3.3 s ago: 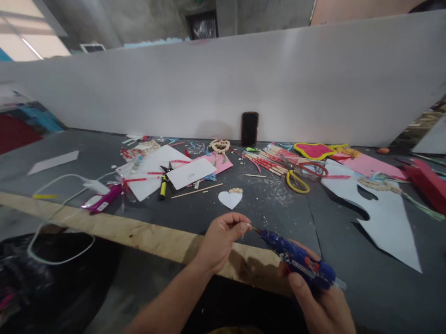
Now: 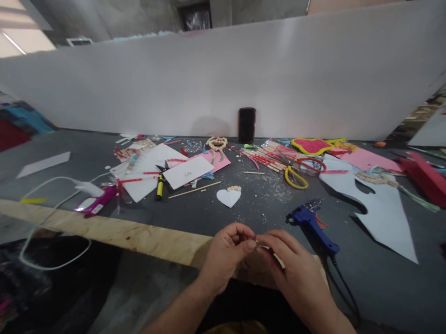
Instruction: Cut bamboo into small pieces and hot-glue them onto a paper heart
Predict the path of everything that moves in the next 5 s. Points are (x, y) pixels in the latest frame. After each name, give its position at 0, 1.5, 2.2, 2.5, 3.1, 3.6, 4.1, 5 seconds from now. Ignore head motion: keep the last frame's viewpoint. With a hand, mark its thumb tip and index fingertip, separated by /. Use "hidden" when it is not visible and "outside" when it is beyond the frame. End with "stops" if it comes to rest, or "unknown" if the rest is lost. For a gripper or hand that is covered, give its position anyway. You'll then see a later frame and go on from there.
small cluster of glued bamboo pieces: (256, 242) (265, 251) (266, 250) (262, 233) (275, 230) stops
left hand: (258, 241)/(253, 237) (262, 249)/(255, 237) (262, 245)/(255, 236) (245, 227)/(244, 222) (247, 204)/(252, 201) (258, 196)/(258, 197) (259, 230)/(264, 233) (255, 247)/(262, 250)
right hand: (264, 246)/(255, 241) (268, 252)/(259, 243) (269, 253)/(262, 248) (265, 236)/(262, 236) (268, 236)/(266, 226) (271, 239)/(266, 228) (272, 243)/(267, 233) (309, 246)/(309, 234)

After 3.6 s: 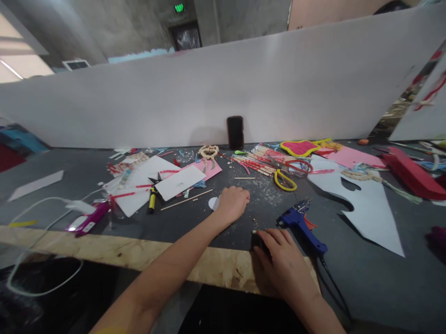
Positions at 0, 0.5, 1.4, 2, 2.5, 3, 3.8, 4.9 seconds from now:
blue hot glue gun: (298, 224) (298, 224) (295, 222) (324, 216) (286, 247) (284, 248) (283, 249) (288, 223)
tiny bamboo piece: hidden hidden (251, 239) (243, 229) (243, 220) (242, 222) (243, 223) (236, 230)
left hand: (248, 200)/(248, 202) (247, 234)/(253, 238) (245, 252)/(252, 255) (241, 224)/(242, 226) (244, 216)/(244, 219) (244, 219)/(246, 221) (245, 220)/(245, 222) (236, 223)/(237, 225)
right hand: (261, 244)/(256, 233) (262, 247)/(257, 237) (295, 247)/(295, 235) (313, 227)/(311, 220) (283, 262)/(274, 255) (281, 262)/(273, 252) (282, 264)/(274, 247) (284, 238)/(277, 227)

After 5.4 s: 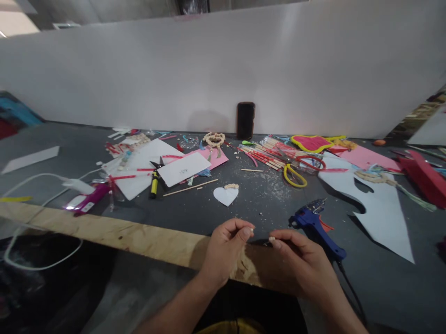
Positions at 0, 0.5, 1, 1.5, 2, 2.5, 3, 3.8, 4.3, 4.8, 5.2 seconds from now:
small cluster of glued bamboo pieces: (271, 240) (271, 244) (274, 248) (273, 248) (272, 250) (271, 250) (268, 252) (265, 235) (276, 235) stops
tiny bamboo piece: (252, 231) (262, 241) (260, 241) (263, 243) hidden hidden hidden hidden hidden hidden hidden
left hand: (250, 227)/(252, 229) (260, 236)/(263, 240) (256, 237)/(259, 238) (260, 239)/(262, 243) (263, 244)/(262, 246) (262, 245)/(259, 247) (259, 245)/(257, 249) (244, 233)/(246, 231) (248, 220)/(255, 218) (261, 214)/(259, 216) (263, 213)/(264, 216)
right hand: (273, 241)/(269, 238) (272, 244)/(271, 237) (270, 246)/(268, 239) (266, 247)/(270, 243) (265, 249)/(268, 245) (265, 251)/(268, 245) (264, 252)/(263, 248) (267, 238)/(263, 234) (267, 235)/(265, 226) (290, 243)/(289, 228) (311, 233)/(316, 218)

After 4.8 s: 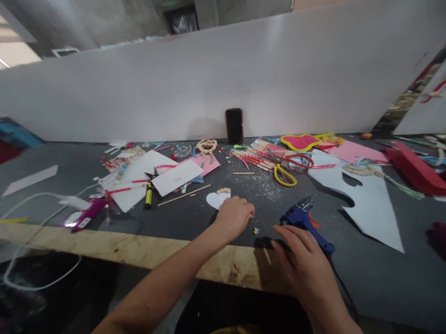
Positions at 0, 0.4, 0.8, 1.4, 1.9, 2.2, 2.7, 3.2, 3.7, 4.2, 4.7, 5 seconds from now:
blue hot glue gun: (302, 222) (300, 223) (300, 220) (278, 226) (276, 228) (277, 229) (278, 229) (277, 229) (277, 229) (276, 229) (292, 212) (291, 210)
tiny bamboo piece: hidden (253, 216) (242, 220) (236, 215) (235, 215) (235, 215) (236, 216) (236, 216) (236, 216) (236, 216) (235, 218) (239, 227)
left hand: (252, 215)/(251, 217) (252, 213)/(253, 216) (242, 217)/(242, 220) (234, 211)/(235, 215) (234, 212)/(234, 215) (234, 213)/(234, 215) (235, 214)/(235, 216) (235, 214)/(235, 217) (235, 214)/(235, 216) (235, 215)/(235, 217) (235, 216)/(234, 219) (238, 227)/(237, 229)
right hand: (278, 241)/(276, 227) (300, 230)/(305, 214) (296, 228)/(304, 212) (281, 241)/(272, 240) (279, 245)/(273, 253) (279, 247)/(274, 252) (281, 245)/(275, 256) (281, 245)/(277, 256) (279, 245)/(271, 247) (279, 246)/(272, 250) (290, 229)/(286, 217) (288, 216)/(298, 199)

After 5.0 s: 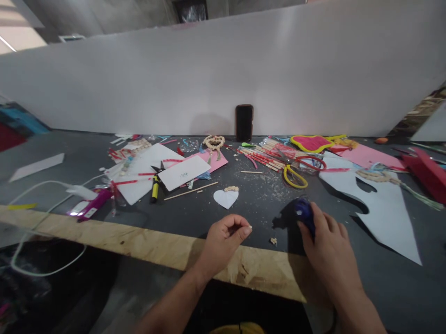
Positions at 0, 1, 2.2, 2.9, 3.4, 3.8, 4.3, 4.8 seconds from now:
blue hot glue gun: (304, 214) (293, 221) stops
small cluster of glued bamboo pieces: (273, 241) (263, 245) (264, 253) (262, 260) (261, 262) (263, 264) (260, 260) (261, 266)
tiny bamboo piece: (250, 228) (255, 244) (261, 252) hidden hidden hidden hidden hidden
left hand: (250, 228)/(248, 230) (252, 241)/(254, 246) (256, 250)/(259, 251) (262, 253)/(261, 259) (260, 255)/(258, 267) (263, 261)/(259, 265) (261, 259)/(259, 263) (263, 264)/(261, 269)
right hand: (300, 221)/(311, 203) (271, 248)/(266, 242) (271, 259)/(265, 248) (267, 265)/(261, 256) (266, 268)/(261, 254) (266, 268)/(259, 260) (270, 266)/(263, 252) (273, 257)/(269, 265)

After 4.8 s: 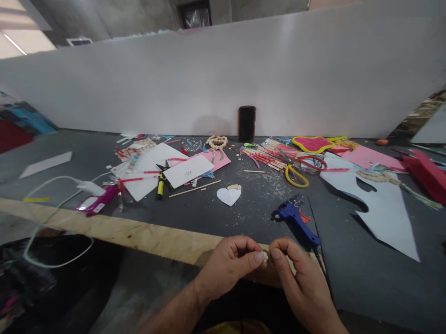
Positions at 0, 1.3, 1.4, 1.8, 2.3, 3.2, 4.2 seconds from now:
blue hot glue gun: (294, 218) (294, 218) (294, 218) (292, 216) (368, 228) (359, 231) (359, 231)
small cluster of glued bamboo pieces: (264, 257) (242, 241) (233, 236) (228, 238) (238, 238) (251, 239) (258, 246)
left hand: (266, 255)/(264, 260) (240, 236)/(241, 241) (233, 232)/(233, 237) (229, 235)/(228, 240) (236, 235)/(237, 241) (247, 234)/(252, 243) (255, 245)/(247, 229)
right hand: (275, 248)/(272, 257) (322, 244)/(317, 265) (344, 236)/(339, 256) (299, 229)/(297, 214) (380, 246)/(373, 224) (256, 242)/(250, 237) (265, 250)/(257, 245)

